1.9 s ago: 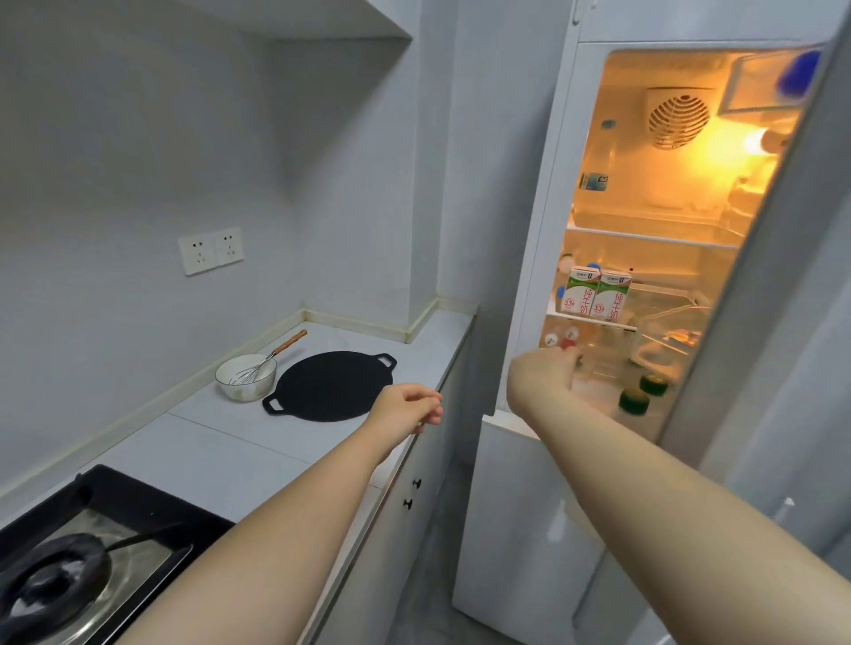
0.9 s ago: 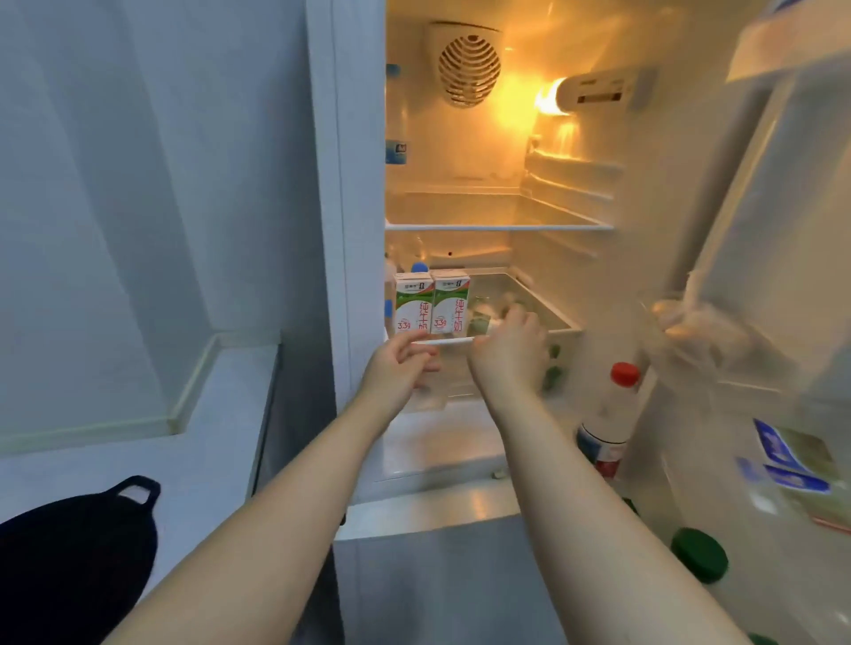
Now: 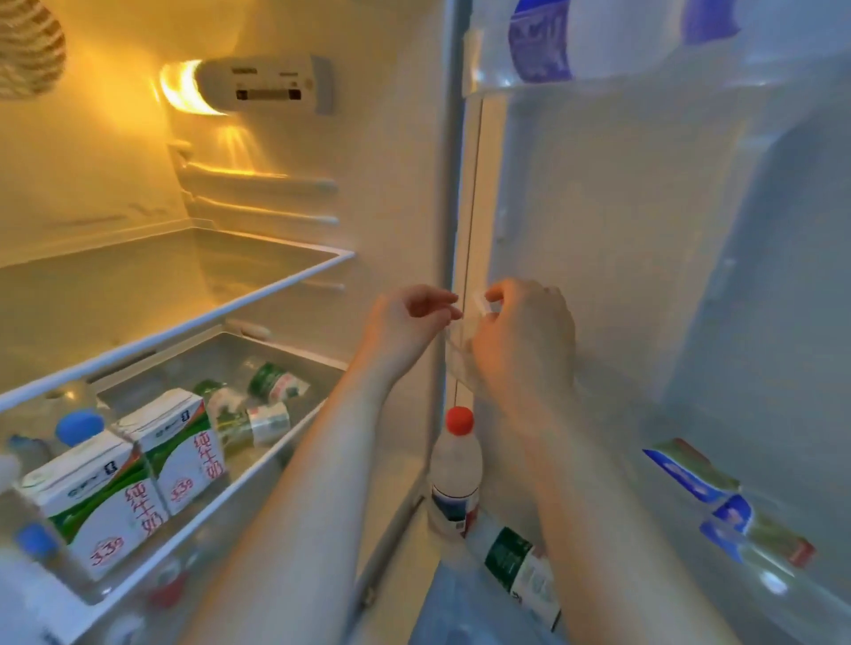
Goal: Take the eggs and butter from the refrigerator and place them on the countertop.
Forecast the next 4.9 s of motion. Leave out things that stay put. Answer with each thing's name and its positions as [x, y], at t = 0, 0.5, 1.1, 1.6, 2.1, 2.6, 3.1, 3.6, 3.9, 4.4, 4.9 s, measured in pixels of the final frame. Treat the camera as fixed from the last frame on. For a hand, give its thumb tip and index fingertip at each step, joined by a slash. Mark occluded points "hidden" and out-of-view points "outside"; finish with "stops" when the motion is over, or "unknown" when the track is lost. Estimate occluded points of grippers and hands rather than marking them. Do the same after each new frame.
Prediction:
thin plastic bag: [476, 332] [506, 355] [520, 359] [528, 360] [535, 357] [525, 355] [531, 359] [532, 356] [532, 352] [535, 348] [519, 368]
left hand: [445, 314]/[458, 299] [499, 339]/[507, 331] [514, 340]/[522, 339] [538, 340]/[529, 338] [511, 341]/[514, 347] [518, 340]/[524, 343] [523, 340]/[529, 341] [516, 334]/[517, 337] [510, 313]/[508, 325] [459, 295]/[452, 288] [500, 324]/[525, 320]
right hand: [485, 311]/[490, 291] [512, 338]/[517, 327] [533, 345]/[521, 343] [539, 326]/[536, 334] [556, 318]/[544, 320] [532, 335]/[528, 340] [540, 333]/[532, 321] [540, 333]/[537, 329] [563, 316]/[559, 331] [621, 316]/[645, 250] [524, 330]/[515, 330]

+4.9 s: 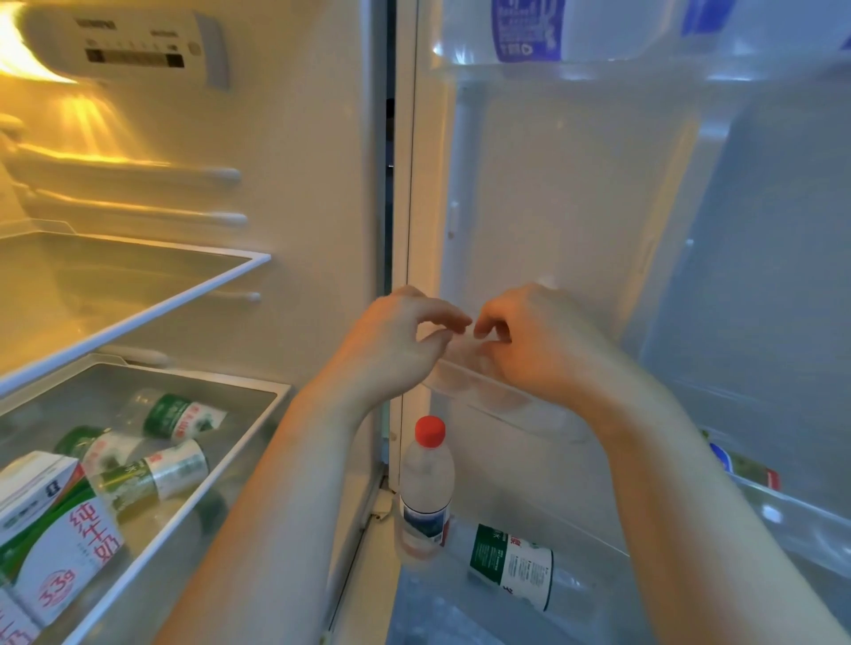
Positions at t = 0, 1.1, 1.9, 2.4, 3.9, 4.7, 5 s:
light tan egg: hidden [456, 357] [457, 354] [462, 330] [294, 285] outside hidden
brown egg: hidden [495, 373] [500, 374] [498, 353] [354, 269] outside hidden
left hand: [452, 325]/[477, 318] [459, 357]/[457, 339] [457, 364]/[461, 359] [461, 324]/[470, 319] [295, 285]/[288, 249] outside unknown
right hand: [477, 329]/[466, 330] [497, 373]/[482, 371] [498, 376]/[481, 369] [490, 349]/[499, 358] [348, 284]/[345, 240] outside unknown

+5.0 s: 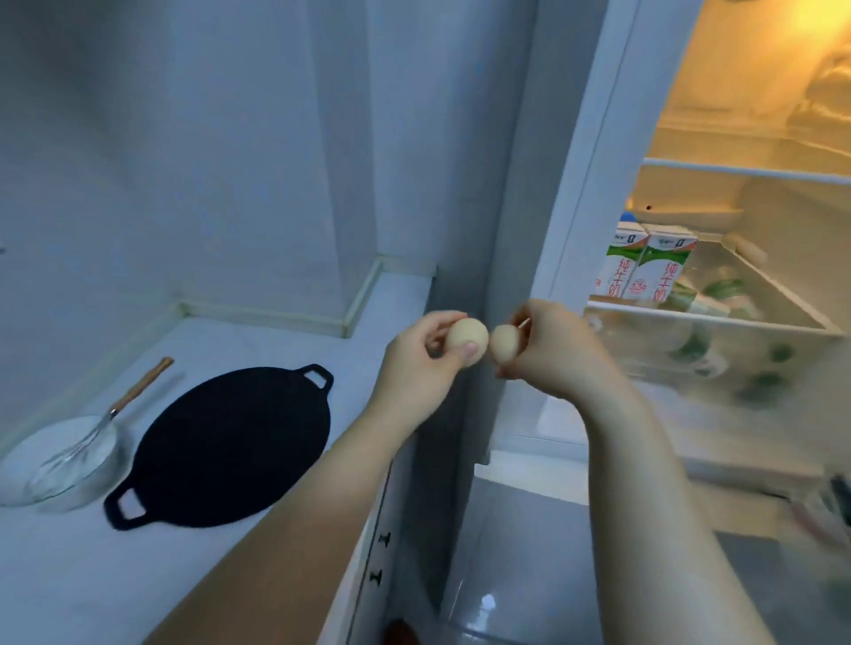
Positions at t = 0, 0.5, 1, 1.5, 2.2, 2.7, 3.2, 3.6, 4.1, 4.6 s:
light tan egg: [467, 340] [187, 395] [26, 541] [11, 565] [18, 562] [1, 576] [1, 576] hidden hidden hidden
brown egg: [505, 343] [221, 374] [84, 508] [59, 535] [59, 535] [63, 544] [63, 544] hidden hidden hidden
left hand: [471, 341]/[470, 314] [212, 392]/[196, 377] [49, 522]/[45, 526] [30, 551]/[27, 555] [11, 544]/[3, 533] [163, 406]/[164, 382] [407, 285]/[413, 256] [675, 266]/[693, 239] outside outside
right hand: [490, 369]/[503, 332] [230, 400]/[230, 367] [100, 508]/[108, 507] [78, 529]/[96, 532] [77, 524]/[103, 503] [208, 390]/[221, 357] [473, 260]/[481, 236] [769, 256]/[794, 226] outside outside

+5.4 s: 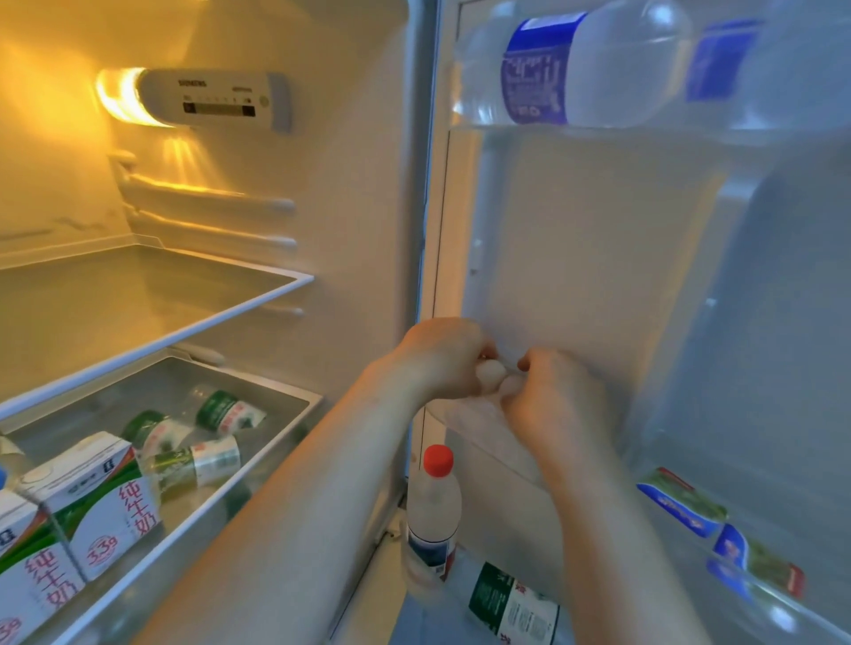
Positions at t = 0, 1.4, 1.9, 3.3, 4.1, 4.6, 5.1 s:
light tan egg: [489, 375] [495, 356] [413, 321] hidden hidden hidden hidden
pale whitish egg: [512, 387] [519, 379] [457, 326] outside hidden hidden hidden
left hand: [494, 371]/[484, 378] [501, 372]/[515, 337] [421, 345]/[413, 298] outside unknown
right hand: [514, 373]/[520, 359] [505, 382]/[521, 359] [433, 330]/[457, 295] outside unknown

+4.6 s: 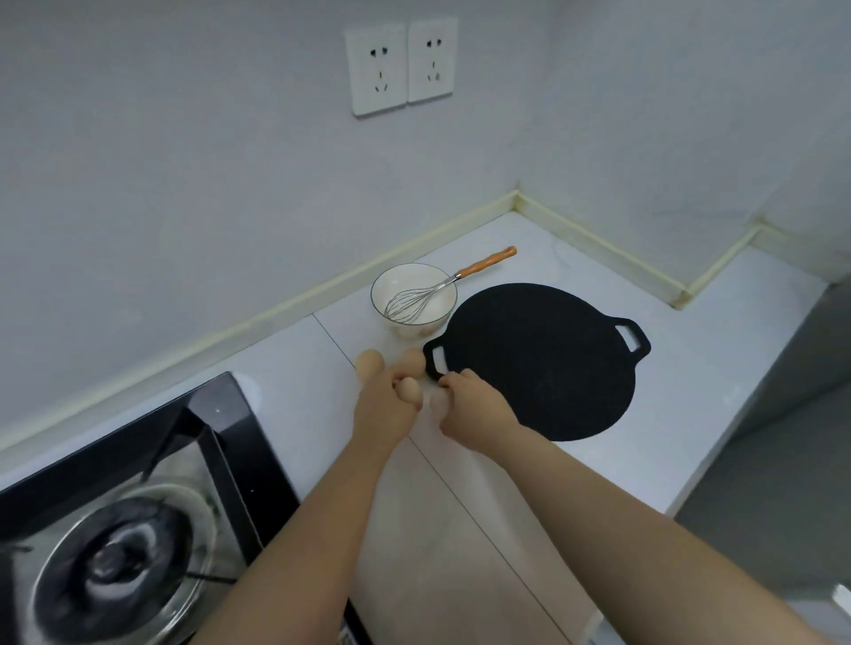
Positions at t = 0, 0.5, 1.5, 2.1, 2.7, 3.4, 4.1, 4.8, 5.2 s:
light tan egg: [408, 391] [403, 392] hidden [359, 401] stops
left hand: [408, 389]/[405, 389] [405, 391]/[393, 384] [405, 385]/[411, 361] [665, 377]/[678, 339] outside unknown
right hand: [445, 408]/[438, 383] [431, 401]/[433, 381] [438, 395]/[443, 358] [723, 384]/[749, 335] unknown

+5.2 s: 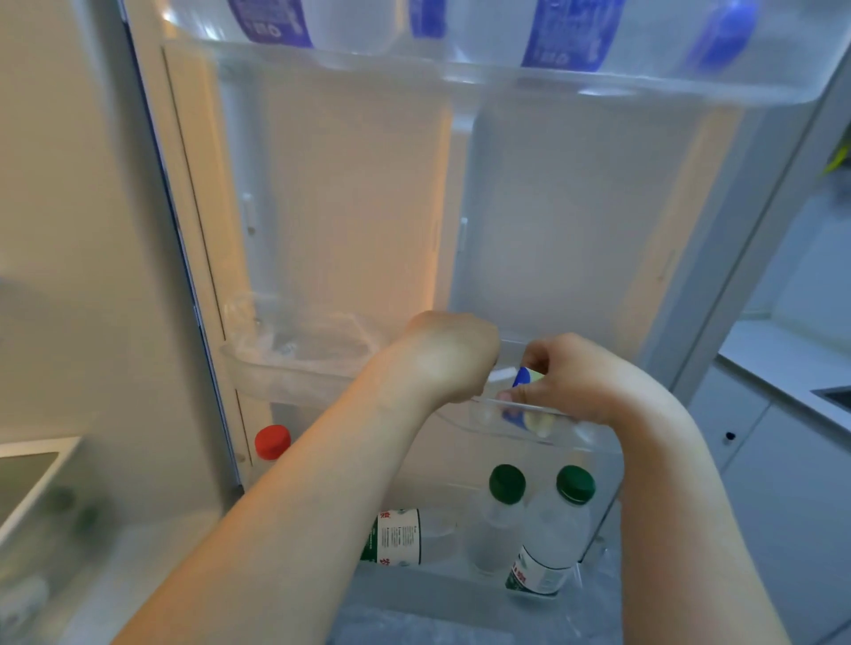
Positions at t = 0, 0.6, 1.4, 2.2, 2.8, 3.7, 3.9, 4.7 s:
small butter pack: [500, 379] [498, 334] [275, 294] outside hidden hidden hidden hidden
small butter pack: [529, 399] [525, 364] [326, 296] [45, 624] hidden hidden hidden hidden
left hand: [469, 364]/[475, 370] [479, 337]/[472, 350] [258, 262]/[287, 286] outside unknown
right hand: [493, 396]/[524, 385] [491, 356]/[506, 340] [288, 302]/[299, 289] [66, 593]/[1, 614] unknown

